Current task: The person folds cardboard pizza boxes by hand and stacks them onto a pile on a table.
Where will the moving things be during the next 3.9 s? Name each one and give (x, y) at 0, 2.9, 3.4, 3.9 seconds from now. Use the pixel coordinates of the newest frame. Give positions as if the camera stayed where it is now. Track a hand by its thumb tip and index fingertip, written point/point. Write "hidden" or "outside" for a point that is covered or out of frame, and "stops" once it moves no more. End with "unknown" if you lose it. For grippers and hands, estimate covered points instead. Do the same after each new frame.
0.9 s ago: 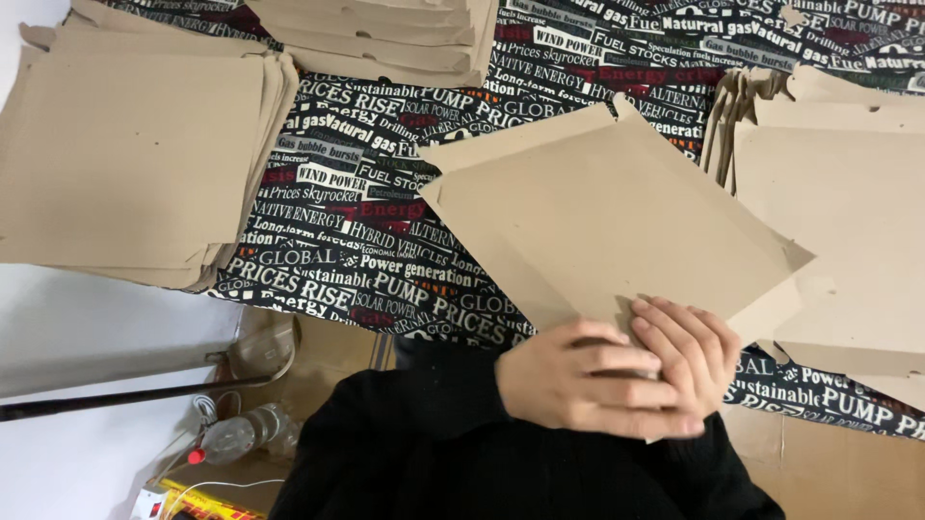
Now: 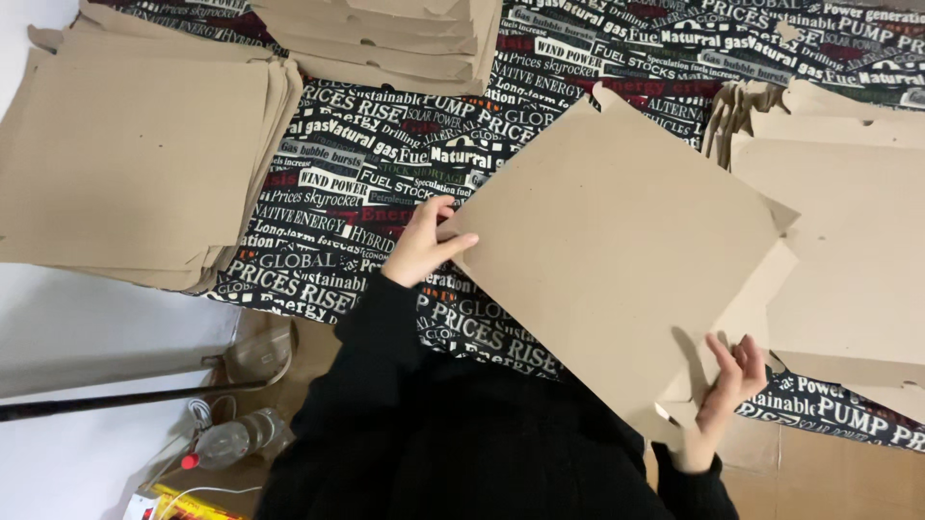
flat cardboard box blank with flaps: (622, 260) (76, 170) stops
left hand: (474, 235)/(452, 199) (321, 28)/(313, 6) outside outside

